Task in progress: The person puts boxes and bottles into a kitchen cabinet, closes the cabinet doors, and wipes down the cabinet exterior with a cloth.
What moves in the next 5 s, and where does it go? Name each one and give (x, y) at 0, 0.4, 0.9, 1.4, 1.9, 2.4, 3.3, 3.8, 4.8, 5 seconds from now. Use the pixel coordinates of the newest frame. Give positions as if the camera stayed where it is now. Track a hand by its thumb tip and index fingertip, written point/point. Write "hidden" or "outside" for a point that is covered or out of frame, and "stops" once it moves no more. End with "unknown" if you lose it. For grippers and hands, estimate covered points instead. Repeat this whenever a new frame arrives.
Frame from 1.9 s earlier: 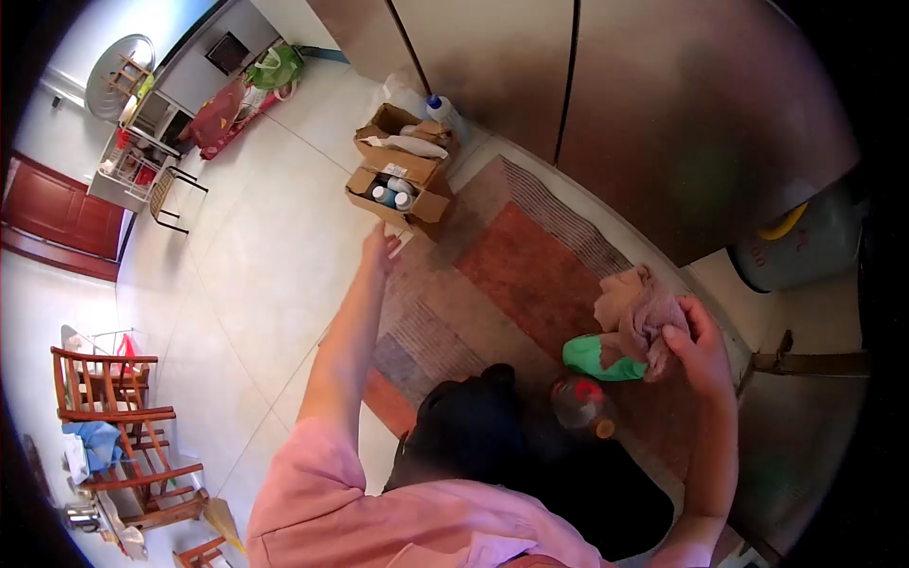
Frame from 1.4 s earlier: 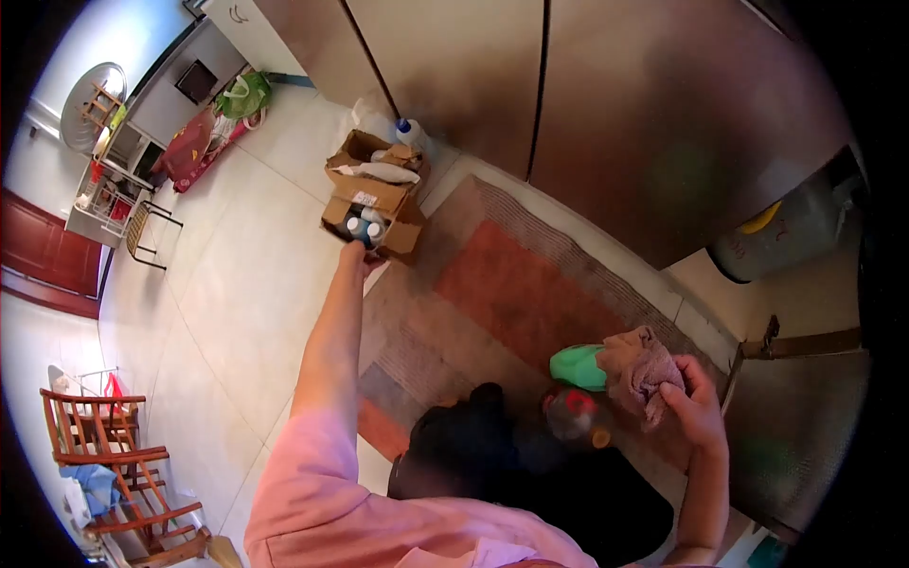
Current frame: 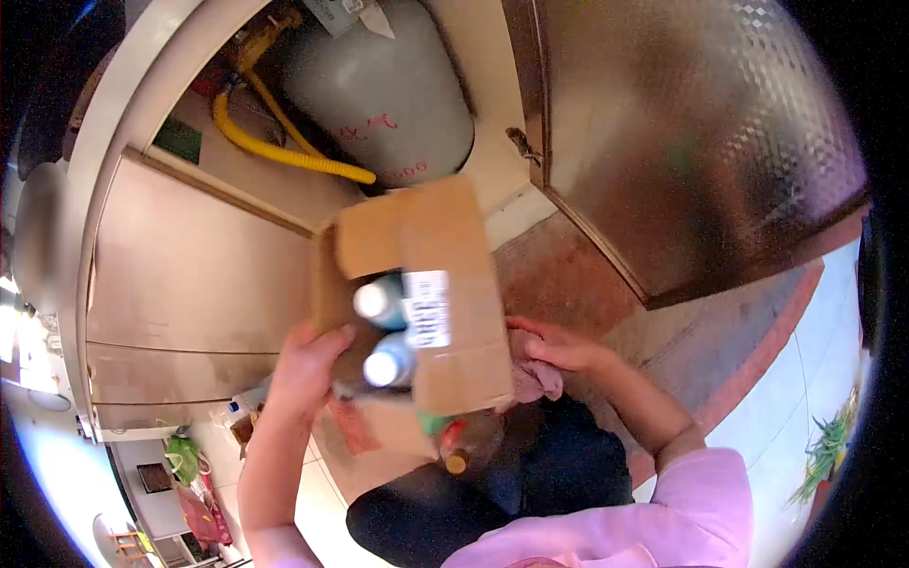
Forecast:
cardboard box of white-capped bottles: (415, 305) (479, 212) (450, 175) (465, 148) (463, 157) (461, 159) (470, 164) stops
pinkish-brown cloth: (533, 369) (506, 309) (488, 269) (493, 227) (506, 300) (451, 246) (512, 284) (564, 313) (618, 352) (629, 342)
torn open cardboard box: (244, 425) (244, 425) (244, 425) (244, 425) (244, 425) (244, 425) (244, 425) (244, 425) (260, 437) (266, 449)
white packet with red label: (261, 437) (261, 437) (261, 437) (261, 437) (261, 437) (261, 437) (261, 437) (261, 437) (261, 445) (264, 458)
left hand: (348, 331)/(354, 317) (432, 195)/(429, 188) (430, 219)/(393, 220) (472, 192)/(437, 184) (429, 316)/(428, 305) (325, 442)/(327, 431) (355, 477)/(361, 468) (333, 449)/(340, 446) (284, 444)/(285, 442) (290, 463)/(291, 461)
right hand: (521, 357)/(500, 332) (509, 269)/(502, 273) (481, 229)/(487, 225) (484, 181)/(502, 179) (489, 265)/(492, 263) (434, 217)/(442, 222) (485, 258)/(485, 262) (529, 291)/(530, 284) (616, 326)/(619, 325) (617, 314)/(623, 311)

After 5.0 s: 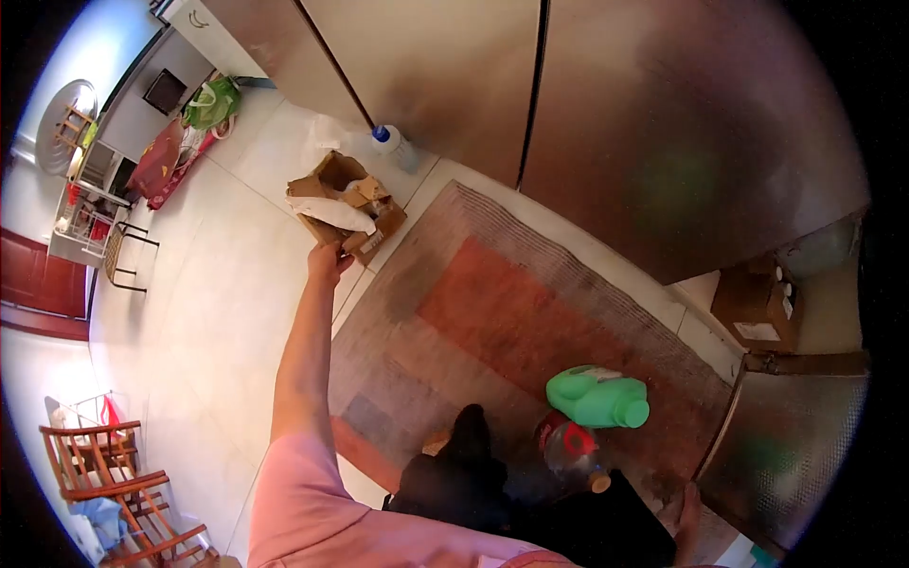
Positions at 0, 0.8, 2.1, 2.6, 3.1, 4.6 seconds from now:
pinkish-brown cloth: (668, 500) (654, 475) (621, 422) stops
torn open cardboard box: (345, 207) (447, 348) (467, 341) stops
white packet with red label: (332, 213) (414, 363) (423, 362) stops
translucent spray bottle: hidden (362, 191) (367, 185) (457, 227) (743, 449) (796, 320)
left hand: (337, 241)/(339, 238) (403, 395)/(405, 384) (351, 207)/(342, 210) (375, 275)/(367, 244) (688, 452)/(712, 435) (664, 453)/(677, 443)
right hand: (693, 484)/(686, 482) (667, 447)/(670, 443) (651, 452)/(653, 443) (676, 419)/(677, 404) (681, 459)/(707, 421) (817, 356)/(815, 345)

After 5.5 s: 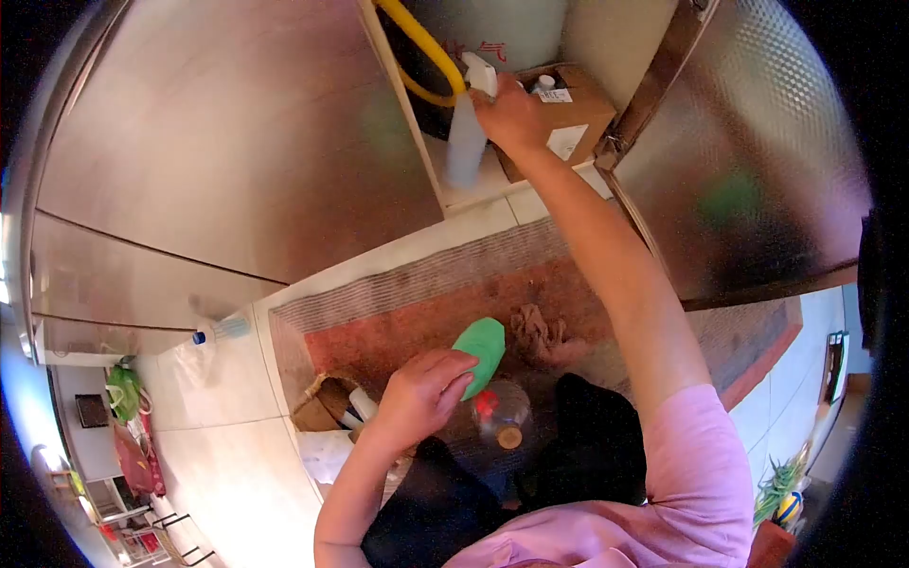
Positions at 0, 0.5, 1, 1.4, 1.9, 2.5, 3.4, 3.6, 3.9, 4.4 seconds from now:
translucent spray bottle: (469, 128) (472, 129) (478, 105) (451, 105) (440, 100) hidden hidden hidden hidden hidden
clear bottle with blue cap: (222, 331) (222, 331) (222, 331) (222, 331) (222, 331) (222, 331) (222, 331) (222, 331) (228, 332) (274, 351)
left hand: (469, 380)/(474, 363) (484, 379)/(487, 362) (487, 375)/(491, 359) (477, 378)/(482, 360) (471, 372)/(476, 355) (381, 421)/(383, 410) (223, 369)/(217, 365) (202, 342)/(188, 341) (217, 338)/(204, 333) (208, 351)/(220, 352)
right hand: (475, 96)/(495, 86) (478, 126)/(491, 103) (477, 89)/(492, 71) (449, 87)/(458, 67) (451, 114)/(454, 107) (501, 185)/(511, 209) (527, 322)/(513, 302) (582, 318)/(575, 305) (589, 331)/(585, 323) (539, 312)/(532, 299)

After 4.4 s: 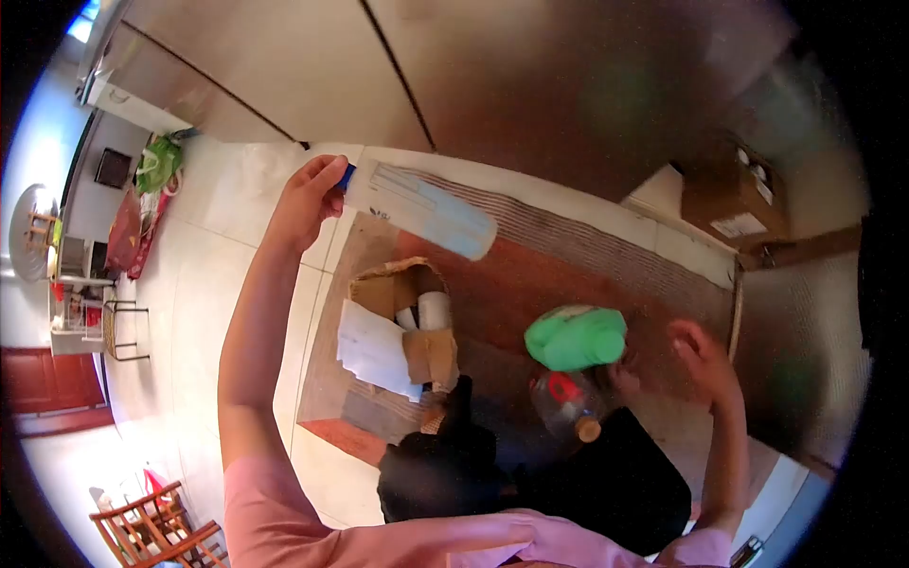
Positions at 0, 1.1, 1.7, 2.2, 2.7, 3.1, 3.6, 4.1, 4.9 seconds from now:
white packet with red label: (375, 351) (375, 351) (375, 351) (375, 351) (375, 351) (374, 353) (377, 348) (377, 341) (420, 285)
clear bottle with blue cap: (420, 207) (703, 233) (692, 146) (689, 142) (690, 152) stops
left hand: (340, 159)/(349, 168) (436, 330)/(440, 320) (413, 356)/(415, 349) (403, 366)/(406, 359) (342, 329)/(329, 326) (350, 352)/(350, 348) (376, 361)/(368, 348) (364, 354)/(359, 342) (404, 271)/(399, 270)
right hand: (678, 344)/(673, 328) (690, 239)/(708, 213) (672, 175)/(685, 176) (659, 174)/(663, 169) (679, 261)/(674, 252) (660, 282)/(649, 269) (629, 368)/(617, 320) (603, 371)/(603, 314) (590, 368)/(603, 313)

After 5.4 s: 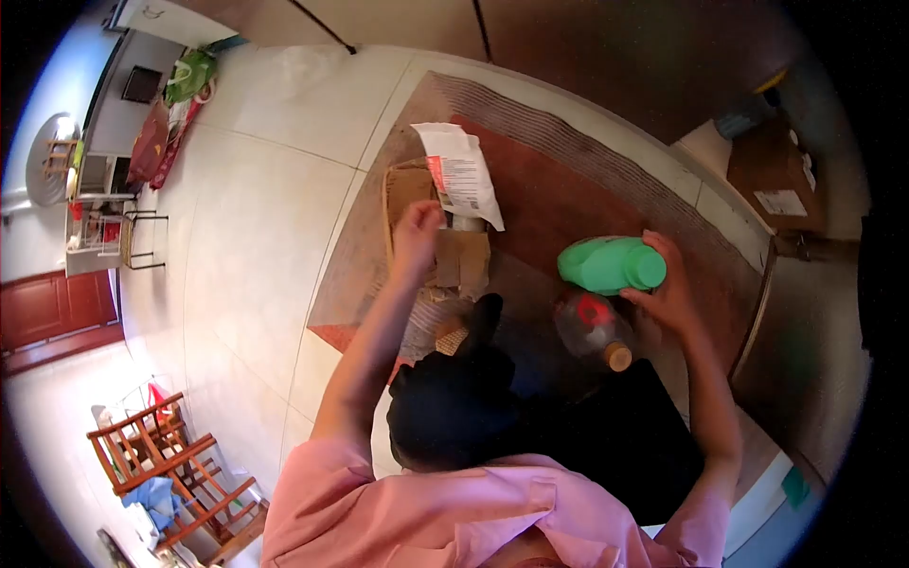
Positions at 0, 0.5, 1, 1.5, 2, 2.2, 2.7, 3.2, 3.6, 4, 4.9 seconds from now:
green detergent jug: (611, 266) (610, 263) (611, 264) (610, 264) (609, 264) (609, 264) (608, 264) (608, 265) (608, 266) (608, 264) (609, 225)
left hand: (438, 216)/(436, 205) (490, 222)/(477, 183) (500, 228)/(482, 181) (500, 231)/(483, 180) (502, 232)/(483, 181) (500, 232)/(484, 182) (499, 232)/(483, 183) (500, 231)/(482, 182) (499, 233)/(484, 182) (496, 232)/(479, 182) (577, 235)/(579, 196)

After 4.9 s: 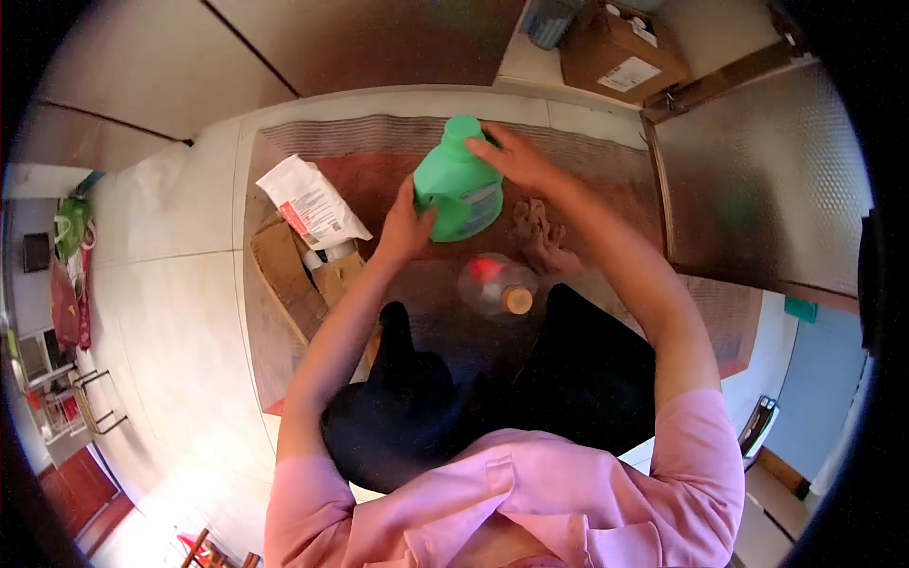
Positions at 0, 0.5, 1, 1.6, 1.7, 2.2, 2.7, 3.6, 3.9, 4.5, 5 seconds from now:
green detergent jug: (459, 185) (442, 171) (452, 168) (449, 169) (449, 169) (490, 164) (545, 172) (543, 19) (549, 39) stops
left hand: (432, 209)/(417, 174) (413, 182)/(402, 170) (427, 182)/(414, 164) (423, 186)/(409, 167) (422, 188)/(408, 167) (478, 209)/(475, 175) (465, 230)/(470, 210) (432, 234)/(434, 220) (437, 233)/(438, 222) (413, 248)/(414, 233) (465, 299)/(468, 272)
right hand: (470, 144)/(473, 135) (514, 173)/(505, 186) (497, 204)/(493, 209) (489, 221)/(484, 215) (489, 220)/(483, 215) (482, 203)/(473, 192) (548, 191)/(544, 187) (559, 34)/(578, 24) (547, 75)/(571, 58) (536, 79)/(548, 73) (528, 325)/(524, 313)

